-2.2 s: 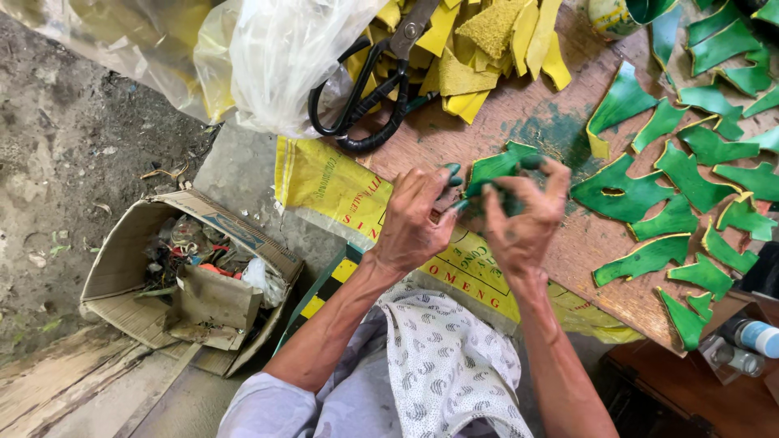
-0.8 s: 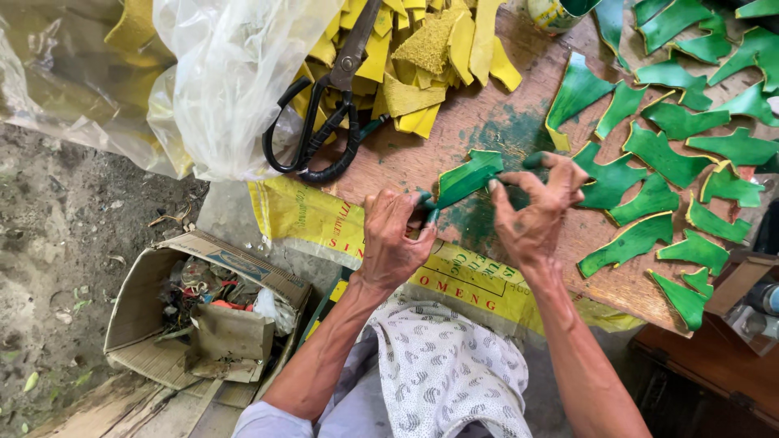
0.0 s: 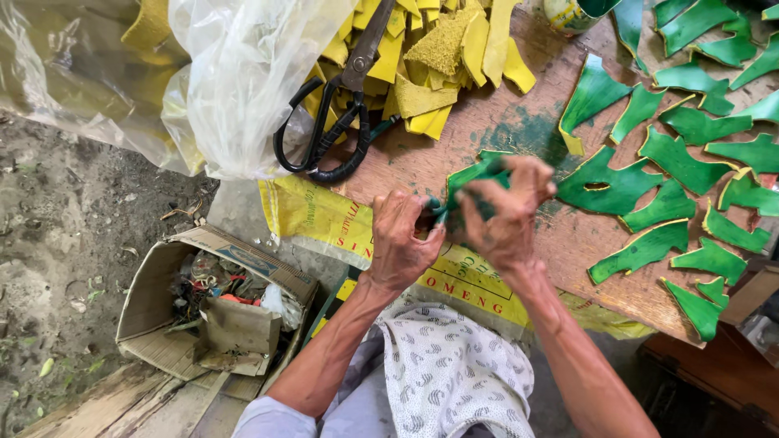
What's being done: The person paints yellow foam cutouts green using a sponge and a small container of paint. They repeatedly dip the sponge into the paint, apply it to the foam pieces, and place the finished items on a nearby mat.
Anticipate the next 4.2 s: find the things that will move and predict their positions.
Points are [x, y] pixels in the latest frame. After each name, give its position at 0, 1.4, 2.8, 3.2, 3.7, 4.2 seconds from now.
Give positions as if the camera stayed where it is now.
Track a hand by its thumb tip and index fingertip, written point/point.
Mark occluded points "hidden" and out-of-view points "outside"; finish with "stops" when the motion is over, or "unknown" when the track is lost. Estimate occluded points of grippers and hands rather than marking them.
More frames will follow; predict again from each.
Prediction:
green jagged foam cutout with a tab: [472, 178] [463, 197] [473, 191] [468, 193] [468, 189] [466, 184]
small green paint-soaked sponge: [478, 207] [491, 211] [538, 199] [480, 237] [468, 231] [466, 227]
left hand: [442, 221]/[434, 204] [450, 232]/[439, 192] [442, 236]/[427, 192] [433, 248]/[421, 218] [439, 241]/[425, 204] [438, 236]/[424, 207]
right hand: [466, 193]/[475, 187] [473, 202]/[485, 196] [525, 199]/[537, 196] [467, 233]/[474, 221] [459, 215]/[472, 214] [451, 220]/[460, 215]

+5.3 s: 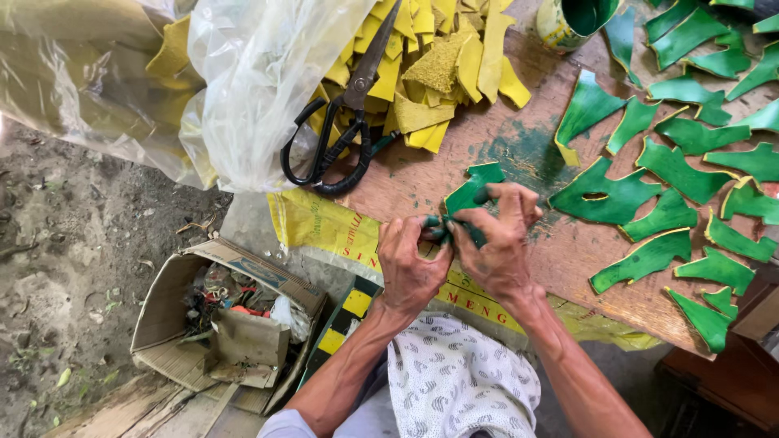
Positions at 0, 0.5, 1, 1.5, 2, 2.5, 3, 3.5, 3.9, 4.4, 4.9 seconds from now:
green jagged foam cutout with a tab: [470, 191] [466, 202] [472, 194] [470, 194] [480, 190] [528, 213] [683, 328] [664, 317] stops
small green paint-soaked sponge: [469, 231] [503, 199] [530, 157] [551, 173] [536, 250] [578, 227] [700, 373] [669, 364] [675, 366] [679, 366] [687, 360]
green triangular foam cutout: [702, 320] [702, 320] [702, 320] [702, 320] [702, 320] [702, 320] [702, 320] [702, 320] [702, 320] [732, 320] [555, 194]
left hand: [447, 238]/[434, 219] [448, 244]/[432, 211] [445, 244]/[431, 215] [445, 245]/[433, 217] [449, 237]/[436, 202] [484, 263]/[485, 234] [634, 317]/[672, 304] [631, 302]/[659, 288] [658, 282]/[694, 277] [701, 293]/[733, 292] [499, 225]/[507, 208]
right hand: [459, 213]/[468, 214] [477, 188]/[491, 189] [500, 153]/[515, 154] [531, 168]/[542, 169] [549, 249]/[546, 239] [594, 244]/[593, 230] [706, 381]/[714, 379] [676, 370]/[681, 368] [682, 373]/[686, 370] [689, 375]/[690, 371] [698, 370]/[697, 365]

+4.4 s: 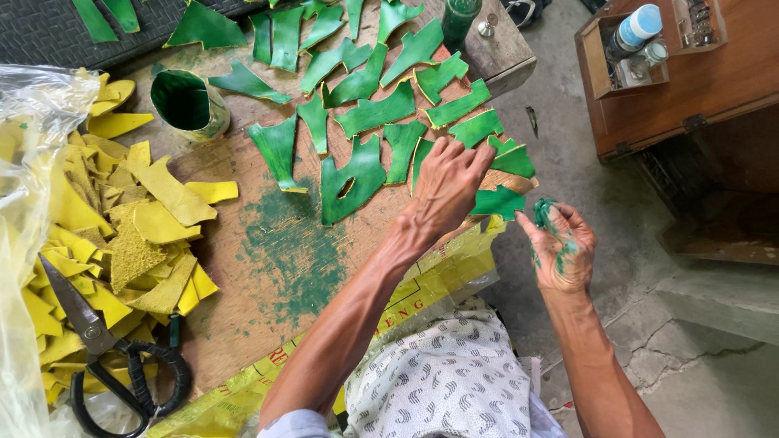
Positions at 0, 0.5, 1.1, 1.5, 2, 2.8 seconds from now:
small green paint-soaked sponge: [543, 214] [546, 201] [291, 301] [288, 305] [290, 295] [282, 320]
green triangular foam cutout: [514, 163] [292, 247] [258, 290] [254, 285] [255, 282] [247, 302]
left hand: [473, 173]/[484, 153] [284, 307]/[264, 301] [282, 337]/[246, 335] [281, 328]/[242, 331] [283, 326]/[250, 334] [278, 349]/[242, 351]
right hand: [554, 213]/[551, 210] [558, 201]/[556, 197] [282, 308]/[274, 299] [279, 307]/[271, 301] [276, 289]/[277, 284] [272, 324]/[262, 319]

